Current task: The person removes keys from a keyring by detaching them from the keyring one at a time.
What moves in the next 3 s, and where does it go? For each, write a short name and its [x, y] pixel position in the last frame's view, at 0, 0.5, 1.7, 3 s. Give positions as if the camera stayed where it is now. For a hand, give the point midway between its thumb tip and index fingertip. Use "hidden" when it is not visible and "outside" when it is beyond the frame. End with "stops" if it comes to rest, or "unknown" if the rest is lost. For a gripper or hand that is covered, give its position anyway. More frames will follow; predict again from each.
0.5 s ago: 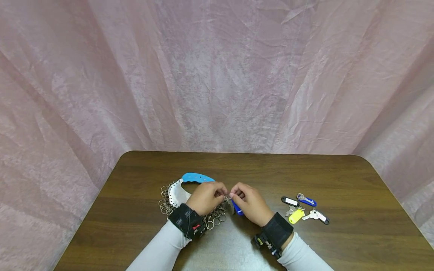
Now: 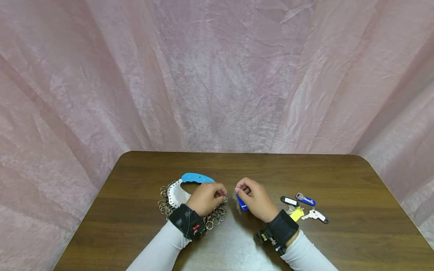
key with blue tag: [241, 203] [256, 205] [279, 215] hidden
right hand: [234, 189] [249, 191] [271, 201] unknown

